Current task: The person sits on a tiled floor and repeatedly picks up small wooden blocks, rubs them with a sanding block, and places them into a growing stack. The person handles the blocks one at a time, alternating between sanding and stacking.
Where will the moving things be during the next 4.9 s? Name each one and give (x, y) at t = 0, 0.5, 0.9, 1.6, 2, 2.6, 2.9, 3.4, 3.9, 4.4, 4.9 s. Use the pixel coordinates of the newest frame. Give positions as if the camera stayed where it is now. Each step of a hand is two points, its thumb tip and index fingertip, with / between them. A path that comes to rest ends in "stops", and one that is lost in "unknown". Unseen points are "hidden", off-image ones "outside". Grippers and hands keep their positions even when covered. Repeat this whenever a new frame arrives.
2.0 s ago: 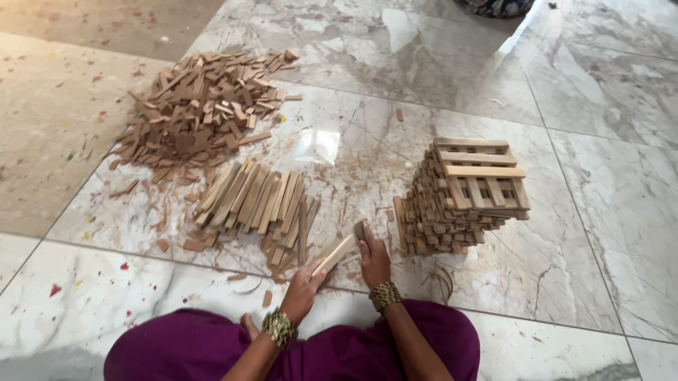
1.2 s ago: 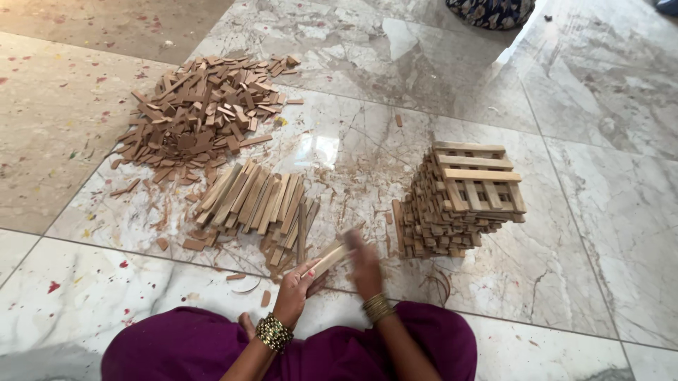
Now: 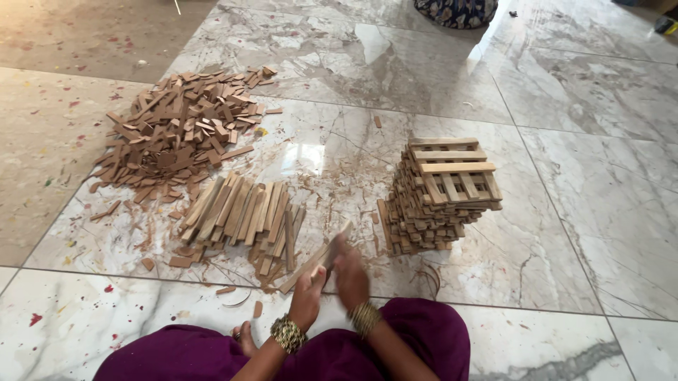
brown sanding block: (337, 248) (369, 254) (343, 273) hidden hidden hidden (340, 278) (343, 268) (347, 266) (356, 266) (344, 260)
greyish wooden stick: (332, 249) (339, 241) (427, 184) (461, 180) stops
tan wooden stick: hidden hidden hidden hidden hidden hidden hidden hidden hidden (288, 236) (303, 264)
left hand: (324, 268)/(334, 273) (313, 257)/(317, 262) (380, 193)/(385, 192) (427, 181)/(426, 182) (426, 195)/(423, 183) (421, 192)/(420, 185) (403, 194)/(401, 180) (276, 268)/(259, 250) (270, 257)/(269, 255) (282, 251)/(275, 244) (275, 265)/(287, 262)
right hand: (342, 255)/(342, 242) (373, 247)/(363, 247) (352, 253)/(340, 264) (335, 259)/(329, 267) (336, 262)/(329, 267) (338, 260)/(330, 266) (347, 260)/(336, 269) (351, 261)/(341, 269) (356, 257)/(345, 264) (363, 257)/(353, 263) (345, 267)/(345, 254)

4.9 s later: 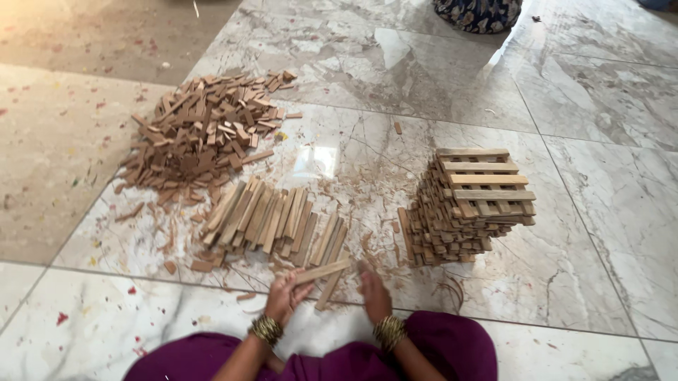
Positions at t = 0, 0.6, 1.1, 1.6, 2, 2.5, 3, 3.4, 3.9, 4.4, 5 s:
brown sanding block: (362, 269) (349, 244) (369, 244) (385, 244) (345, 253) (387, 261) (374, 269) (370, 270) hidden hidden hidden
tan wooden stick: (321, 271) (321, 263) (330, 262) (341, 265) (340, 256) (336, 251) (327, 263) (306, 273) (467, 217) (500, 213) (498, 212)
left hand: (293, 271)/(305, 268) (311, 271)/(321, 260) (303, 272)/(313, 264) (309, 274)/(318, 265) (313, 270)/(326, 268) (308, 266)/(311, 256) (316, 271)/(314, 260) (293, 274)/(293, 267) (428, 232)/(424, 214) (466, 225)/(463, 210) (458, 222)/(453, 207)
right hand: (364, 276)/(364, 262) (341, 258)/(343, 238) (370, 250)/(377, 236) (378, 248)/(375, 240) (340, 268)/(361, 260) (388, 265)/(395, 251) (376, 271)/(369, 271) (372, 271)/(365, 272) (365, 268)/(359, 265) (354, 267)/(352, 259) (357, 267)/(350, 263)

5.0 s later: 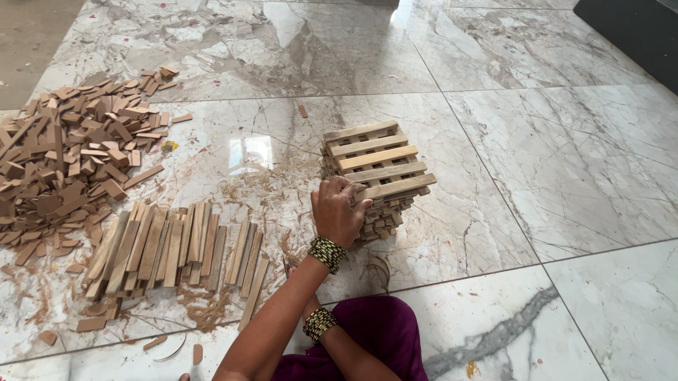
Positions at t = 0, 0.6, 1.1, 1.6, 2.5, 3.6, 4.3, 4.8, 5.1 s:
brown sanding block: hidden (309, 265) (321, 266) (314, 279) (255, 297) (240, 297) (217, 309) (246, 304) (250, 286)
pale wooden stick: hidden hidden (234, 253) (253, 289) (240, 289) (255, 278) (260, 278) (262, 285) (264, 273)
left hand: (370, 202)/(361, 187) (257, 265)/(225, 248) (227, 269)/(223, 265) (242, 284)/(242, 279) (229, 276)/(233, 280) (233, 287)/(253, 280) (216, 286)/(243, 277) (235, 287)/(256, 281) (235, 285)/(255, 283)
right hand: (289, 267)/(283, 265) (313, 264)/(309, 263) (326, 258)/(320, 261) (313, 269)/(313, 265) (264, 311)/(247, 287) (252, 288)/(249, 272) (229, 315)/(217, 291) (261, 302)/(254, 279) (268, 278)/(262, 260)

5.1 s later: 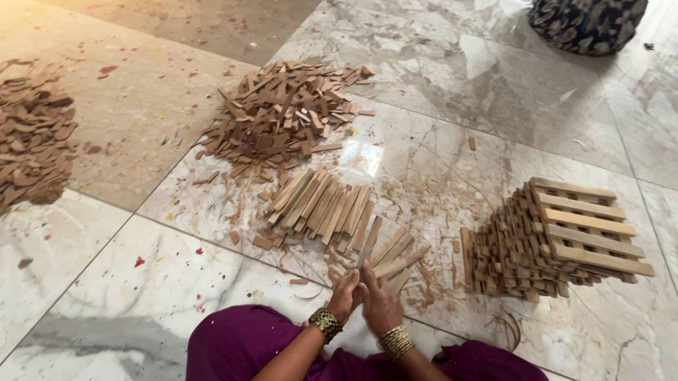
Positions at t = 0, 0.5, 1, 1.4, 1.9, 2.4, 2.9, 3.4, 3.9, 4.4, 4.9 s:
brown sanding block: (362, 275) (436, 260) (433, 284) (429, 282) (400, 269) (388, 276) (380, 296) (447, 274) (635, 224) (649, 204) (399, 257)
pale wooden stick: (382, 271) (388, 277) (402, 294) (394, 292) (384, 273) (379, 278) (359, 292) (477, 257) (616, 215) (621, 226) (630, 227)
left hand: (357, 268)/(370, 275) (359, 276)/(371, 274) (392, 312)/(398, 293) (391, 301)/(397, 289) (366, 273)/(378, 269) (364, 279)/(375, 272) (348, 282)/(362, 287) (326, 268)/(347, 275) (328, 279)/(338, 284) (335, 281)/(344, 285) (337, 273)/(349, 276)
right hand: (380, 276)/(381, 259) (434, 258)/(423, 251) (444, 271)/(421, 270) (441, 271)/(417, 276) (396, 280)/(397, 262) (390, 284)/(394, 260) (387, 308)/(383, 284) (451, 279)/(445, 267) (622, 239)/(648, 224) (622, 211)/(646, 204) (389, 264)/(408, 256)

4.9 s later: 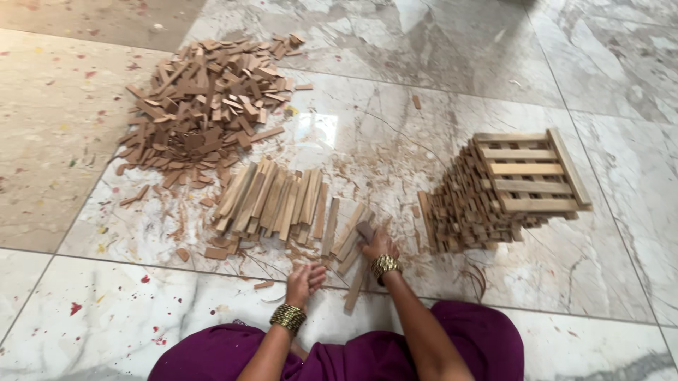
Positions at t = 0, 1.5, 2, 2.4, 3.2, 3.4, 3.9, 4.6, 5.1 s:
brown sanding block: (366, 231) (363, 282) (354, 256) (365, 262) (361, 245) (339, 264) (413, 264) (389, 248) (409, 256)
light wooden stick: hidden (340, 276) (340, 278) (343, 274) (338, 261) (342, 251) (333, 263) (358, 259) (367, 274)
left hand: (307, 262)/(320, 261) (327, 266)/(346, 266) (333, 271)/(345, 268) (329, 270)/(339, 267) (323, 265)/(335, 256) (321, 263)/(333, 255) (313, 261)/(325, 260) (336, 267)/(346, 261) (338, 276)/(351, 276)
right hand: (357, 240)/(374, 228) (374, 287)/(367, 272) (350, 281)/(348, 259) (360, 273)/(366, 264) (357, 266)/(355, 244) (355, 262)/(344, 241) (414, 252)/(400, 261) (382, 260)/(381, 243) (421, 254)/(399, 248)

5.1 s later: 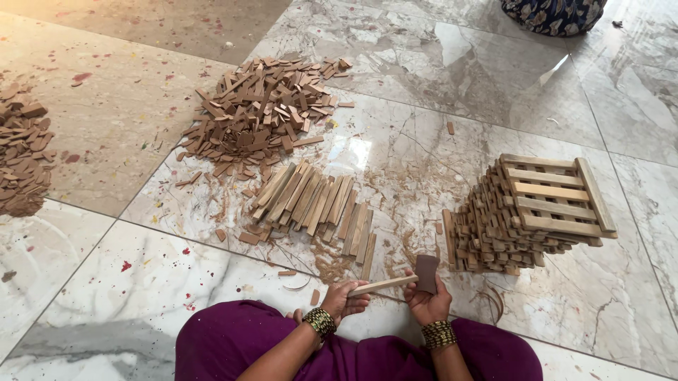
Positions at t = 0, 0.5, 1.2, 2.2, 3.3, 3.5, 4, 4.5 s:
brown sanding block: (426, 273) (417, 275) (356, 287) (423, 274) (576, 183) (567, 185) (468, 172) (344, 249)
light wooden stick: (382, 284) (389, 290) (367, 268) (363, 266) (572, 176) (565, 191) (577, 198) (577, 198)
left hand: (355, 282)/(367, 284) (387, 302)/(387, 285) (350, 263)/(365, 263) (334, 263)/(350, 265) (315, 264)/(328, 270) (312, 265)/(324, 271) (322, 262)/(322, 259) (336, 262)/(340, 257)
right hand: (438, 272)/(417, 264) (427, 270)/(407, 272) (370, 292)/(375, 266) (410, 274)/(422, 258) (566, 197)/(588, 185) (564, 204)/(581, 186) (483, 185)/(485, 171) (346, 262)/(355, 245)

